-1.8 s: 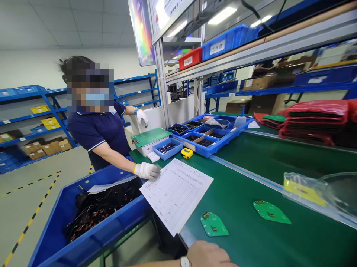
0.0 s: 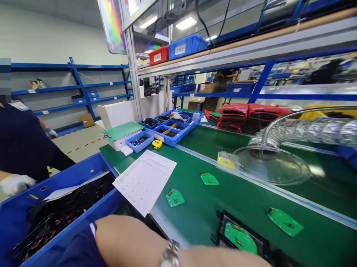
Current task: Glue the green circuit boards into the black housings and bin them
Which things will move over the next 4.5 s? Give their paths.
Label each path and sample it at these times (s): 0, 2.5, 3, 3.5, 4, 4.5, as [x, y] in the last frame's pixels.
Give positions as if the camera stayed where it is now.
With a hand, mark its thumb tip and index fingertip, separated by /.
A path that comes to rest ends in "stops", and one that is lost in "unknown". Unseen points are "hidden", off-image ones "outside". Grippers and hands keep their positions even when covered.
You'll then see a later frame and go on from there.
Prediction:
green circuit board: [175, 197] [175, 197] [175, 197] [174, 198] [173, 192] outside

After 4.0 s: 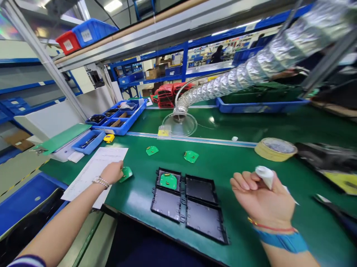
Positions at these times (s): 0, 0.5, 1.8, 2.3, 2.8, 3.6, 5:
green circuit board: [126, 174] [155, 201] [175, 228] [176, 228] [176, 227] [174, 222] [164, 221]
white glue tube: [269, 179] [232, 193] [215, 229] [213, 245] [211, 258] outside [218, 264]
left hand: [120, 171]/[122, 170] [158, 196]/[161, 193] [174, 226]/[166, 222] [176, 226]/[167, 221] [177, 229]/[168, 221] [175, 225]/[170, 217] [167, 223]/[169, 219]
right hand: [264, 170]/[259, 183] [219, 180]/[221, 206] [192, 212]/[192, 216] [193, 223]/[191, 221] [184, 228]/[189, 248] [182, 242]/[186, 258] [188, 231]/[200, 259]

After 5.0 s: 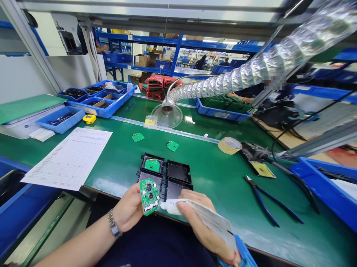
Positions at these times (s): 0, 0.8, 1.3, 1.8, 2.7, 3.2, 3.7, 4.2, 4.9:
green circuit board: [149, 196] [151, 195] [152, 195] [149, 195] [147, 197] [145, 191] [155, 181] stops
white glue tube: [200, 217] [196, 229] [191, 229] [188, 223] [192, 218] [208, 180] [224, 165] [220, 165] [220, 165]
left hand: [159, 194]/[160, 192] [160, 192]/[160, 189] [160, 194]/[157, 191] [158, 191]/[157, 188] [157, 195]/[156, 192] [151, 186]/[149, 182] [152, 173]/[153, 176] stops
right hand: [179, 198]/[185, 217] [175, 208]/[173, 221] [170, 210]/[169, 220] [170, 205]/[171, 217] [174, 202]/[177, 218] [196, 169]/[197, 193] [214, 155]/[212, 168] [210, 157]/[210, 171] [209, 157]/[210, 171]

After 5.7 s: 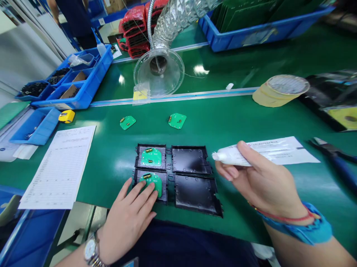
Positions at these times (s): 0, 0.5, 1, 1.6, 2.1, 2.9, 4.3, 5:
green circuit board: [128, 122] [128, 122] [128, 122] [128, 122] [128, 122] [128, 122] [127, 119] [162, 199]
white glue tube: [264, 153] [259, 153] [257, 153] [258, 153] [258, 153] [261, 154] [279, 152] [228, 205]
left hand: [154, 211]/[159, 194] [156, 207]/[159, 192] [156, 207]/[158, 193] [157, 207]/[159, 193] [154, 206]/[158, 193] [150, 201]/[158, 193] [123, 115]/[123, 116] [173, 210]/[169, 202]
right hand: [235, 141]/[244, 167] [232, 140]/[241, 167] [229, 142]/[239, 167] [231, 141]/[241, 167] [230, 142]/[240, 166] [233, 141]/[241, 167] [249, 137]/[246, 160] [198, 189]/[205, 213]

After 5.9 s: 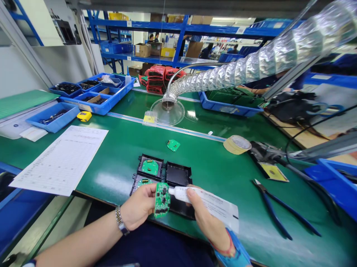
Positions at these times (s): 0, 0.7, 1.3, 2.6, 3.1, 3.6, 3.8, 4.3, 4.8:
white glue tube: [205, 203] [204, 218] [205, 229] [201, 236] [200, 232] [202, 232] [204, 232] [206, 229] [206, 199]
left hand: [175, 203]/[173, 196] [175, 209]/[169, 204] [173, 206]/[171, 203] [171, 204]/[169, 203] [169, 204]/[166, 201] [168, 203]/[164, 202] [168, 204]/[163, 203] [167, 203]/[163, 202] [171, 206]/[166, 200]
right hand: [189, 189]/[187, 190] [182, 198]/[183, 216] [181, 207]/[183, 224] [179, 214]/[176, 224] [179, 211]/[179, 222] [181, 211]/[182, 223] [183, 209]/[183, 222] [183, 209]/[188, 228] [189, 188]/[193, 216]

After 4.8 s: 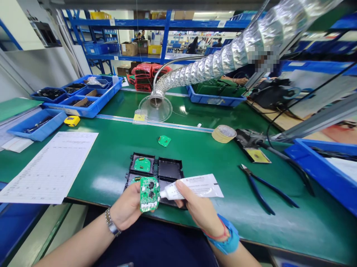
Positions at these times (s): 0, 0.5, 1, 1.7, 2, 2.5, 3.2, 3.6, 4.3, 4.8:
green circuit board: [150, 194] [162, 188] [184, 193] [184, 191] [185, 191] [183, 187] [179, 188] [180, 187] [181, 186] [186, 185]
white glue tube: [192, 188] [225, 170] [240, 171] [239, 172] [238, 172] [234, 170] [230, 168] stops
left hand: [160, 198]/[156, 194] [167, 190]/[162, 184] [171, 186]/[171, 190] [169, 185]/[173, 186] [171, 185]/[174, 185] [174, 208]/[178, 199] [173, 207]/[177, 199] [173, 207]/[177, 199] [174, 208]/[179, 200] [165, 137]/[162, 138]
right hand: [176, 180]/[183, 205] [213, 160]/[213, 179] [231, 160]/[226, 176] [228, 162]/[227, 179] [226, 162]/[226, 180] [223, 161]/[224, 180] [219, 159]/[221, 178] stops

